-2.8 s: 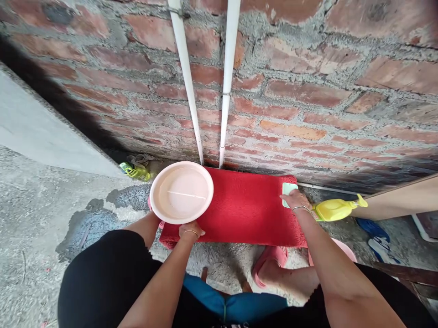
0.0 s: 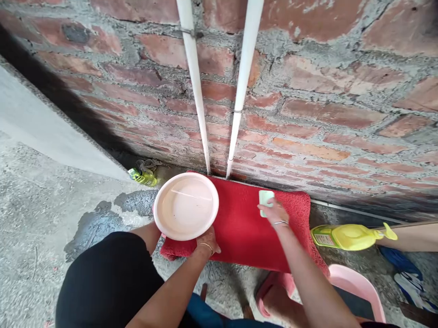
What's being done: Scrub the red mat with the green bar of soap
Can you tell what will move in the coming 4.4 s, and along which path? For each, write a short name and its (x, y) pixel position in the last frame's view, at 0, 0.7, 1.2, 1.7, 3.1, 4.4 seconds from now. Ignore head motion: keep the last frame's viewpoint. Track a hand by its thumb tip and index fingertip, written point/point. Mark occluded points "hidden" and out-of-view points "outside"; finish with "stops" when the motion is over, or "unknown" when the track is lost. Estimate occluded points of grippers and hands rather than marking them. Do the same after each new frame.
pale green bar of soap: (266, 200) (264, 205) (224, 196) (303, 216) (298, 209) (249, 218)
right hand: (261, 205)/(268, 205) (257, 209)/(264, 207) (220, 204)/(225, 200) (295, 219)/(303, 219) (288, 213)/(295, 213) (248, 230)/(252, 223)

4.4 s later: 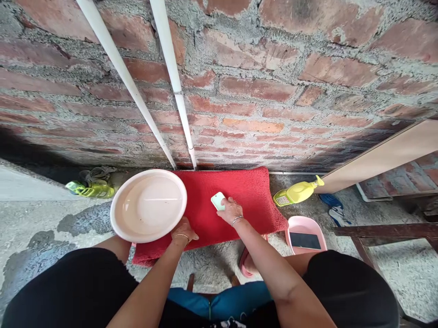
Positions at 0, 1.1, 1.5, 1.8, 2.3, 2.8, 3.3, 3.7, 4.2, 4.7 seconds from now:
pale green bar of soap: (219, 201) (195, 190) (261, 194) (255, 190) (196, 180) (272, 187) (190, 176) (236, 171) (225, 184) (218, 185)
right hand: (220, 212)/(223, 204) (194, 200)/(198, 194) (255, 199)/(261, 198) (247, 195)/(254, 195) (195, 189)/(200, 183) (263, 189)/(270, 189) (188, 185)/(193, 179) (231, 176)/(237, 173) (219, 189)/(226, 187) (214, 195)/(219, 190)

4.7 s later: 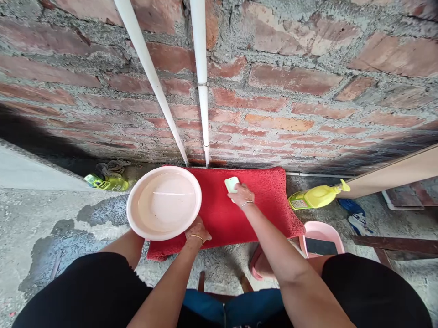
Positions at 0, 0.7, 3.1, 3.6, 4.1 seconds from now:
pale green bar of soap: (233, 185) (234, 200) (210, 236) (271, 229) (225, 231)
right hand: (228, 195)/(233, 189) (229, 207)/(235, 203) (210, 251)/(214, 239) (268, 238)/(272, 233) (222, 246)/(227, 235)

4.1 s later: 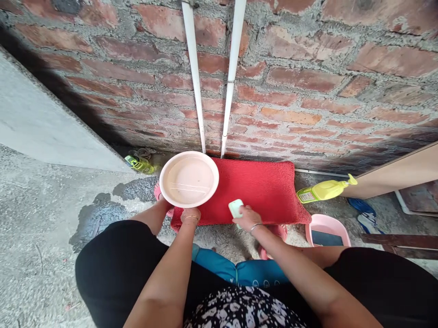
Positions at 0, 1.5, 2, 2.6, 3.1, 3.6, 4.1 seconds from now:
pale green bar of soap: (237, 209) (235, 192) (297, 197) (237, 181) (295, 192) (224, 175) (285, 181)
right hand: (234, 219)/(238, 212) (230, 199)/(236, 195) (288, 199)/(294, 200) (237, 191)/(239, 185) (287, 194)/(292, 196) (223, 183)/(226, 179) (280, 186)/(285, 185)

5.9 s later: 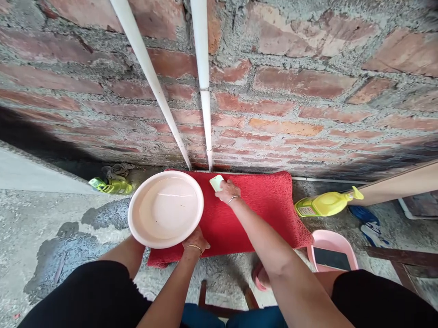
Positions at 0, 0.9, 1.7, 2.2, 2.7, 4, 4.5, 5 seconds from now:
pale green bar of soap: (218, 184) (221, 192) (236, 189) (227, 181) (286, 193) (243, 201) (239, 202) (298, 211)
right hand: (217, 194)/(221, 187) (221, 203)/(225, 195) (232, 195)/(239, 192) (223, 190)/(230, 184) (276, 196)/(284, 196) (239, 209)/(245, 204) (236, 213)/(241, 205) (287, 215)/(295, 213)

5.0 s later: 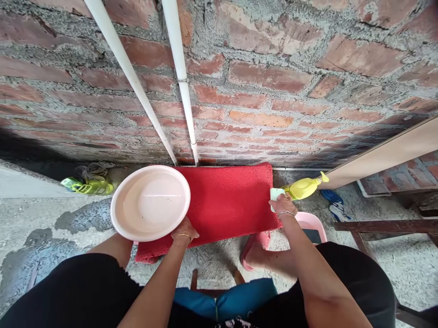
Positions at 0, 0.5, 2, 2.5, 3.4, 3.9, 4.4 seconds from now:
pale green bar of soap: (276, 197) (208, 202) (261, 190) (218, 181) (243, 177) (212, 171) (267, 179)
right hand: (268, 201)/(274, 199) (208, 213)/(211, 204) (256, 196)/(261, 193) (216, 190)/(221, 185) (239, 184)/(245, 181) (212, 181)/(215, 174) (260, 183)/(266, 181)

